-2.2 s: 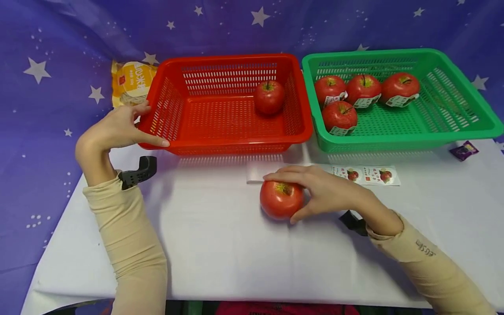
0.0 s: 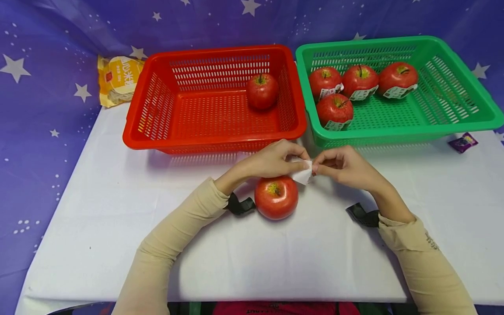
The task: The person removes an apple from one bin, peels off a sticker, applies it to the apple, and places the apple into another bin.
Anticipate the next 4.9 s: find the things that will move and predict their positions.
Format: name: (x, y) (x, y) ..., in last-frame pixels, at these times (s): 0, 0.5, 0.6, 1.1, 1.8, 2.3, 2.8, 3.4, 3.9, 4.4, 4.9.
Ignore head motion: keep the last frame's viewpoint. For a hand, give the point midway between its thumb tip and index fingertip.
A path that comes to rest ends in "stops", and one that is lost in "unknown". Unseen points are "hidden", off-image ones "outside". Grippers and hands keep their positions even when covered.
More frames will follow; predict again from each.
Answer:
red apple: (276, 197) (276, 197) (276, 197) (276, 197) (276, 197) (280, 198) (281, 180) (280, 180) (274, 180) (278, 184) (288, 196)
white printed sticker: (314, 168) (311, 165) (311, 165) (353, 153) (303, 165) (312, 169) (298, 177) (293, 180) (277, 180) (282, 185) (293, 205)
white backing paper strip: (302, 172) (298, 166) (299, 167) (291, 174) (276, 183) stops
left hand: (307, 168) (304, 169) (303, 168) (300, 164) (295, 172) (287, 199) (288, 163) (287, 177) (279, 175) (283, 178) (332, 121)
right hand: (313, 171) (304, 177) (308, 177) (361, 163) (309, 167) (311, 169) (298, 173) (293, 175) (295, 172) (286, 182) (288, 196)

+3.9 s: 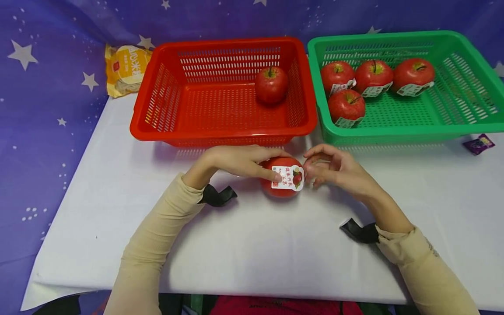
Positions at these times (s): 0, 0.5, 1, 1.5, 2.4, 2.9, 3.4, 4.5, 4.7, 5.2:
red apple: (283, 177) (286, 181) (296, 194) (412, 121) (381, 109) stops
white printed sticker: (287, 178) (292, 183) (303, 204) (426, 144) (382, 124) (379, 126) (385, 126) stops
left hand: (287, 172) (291, 175) (345, 118) (343, 126) (340, 130) (339, 129) (340, 113) (178, 127) stops
right hand: (303, 170) (294, 180) (296, 194) (412, 125) (391, 108) (389, 108) (387, 100) (258, 54) (260, 72) (257, 77)

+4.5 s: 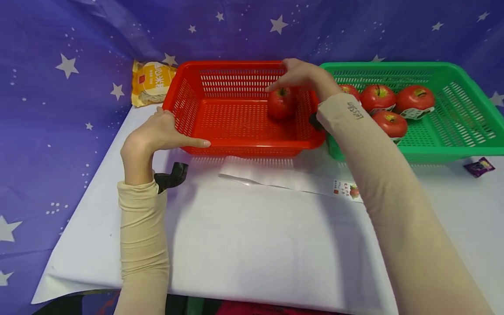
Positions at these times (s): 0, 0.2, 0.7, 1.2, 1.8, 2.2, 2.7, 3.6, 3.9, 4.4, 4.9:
red apple: (282, 102) (282, 103) (279, 105) (297, 73) (318, 173) (300, 203) stops
white printed sticker: (347, 190) (347, 190) (347, 190) (347, 190) (347, 190) (347, 190) (347, 190) (339, 178) (332, 167) (329, 173) (329, 169)
white backing paper strip: (290, 179) (290, 179) (290, 179) (290, 179) (290, 179) (290, 179) (290, 179) (320, 179) stops
left hand: (198, 133) (199, 133) (198, 134) (198, 135) (198, 132) (196, 134) (200, 131) (322, 179) (321, 174) (323, 180) (316, 179)
right hand: (272, 74) (273, 89) (270, 94) (286, 68) (306, 175) (291, 206) (327, 181) (327, 178) (326, 178) (318, 182) (333, 177)

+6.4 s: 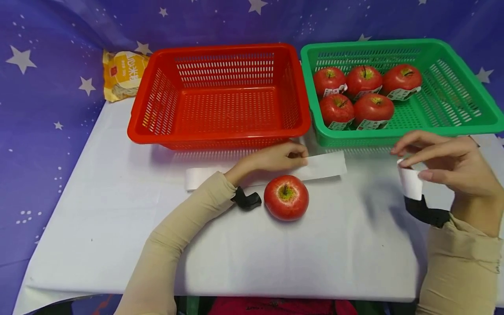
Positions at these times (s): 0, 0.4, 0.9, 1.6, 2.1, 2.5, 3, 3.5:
red apple: (287, 198) (287, 198) (287, 198) (287, 198) (286, 183) (291, 181) stops
white printed sticker: (409, 179) (363, 193) (345, 189) (316, 183) (309, 192) (307, 184) (312, 180) (301, 181)
white backing paper strip: (266, 177) (314, 170) (352, 160) stops
left hand: (304, 166) (309, 169) (281, 163) (295, 194) (290, 177) (295, 171) (302, 179) (298, 175)
right hand: (405, 170) (358, 180) unknown

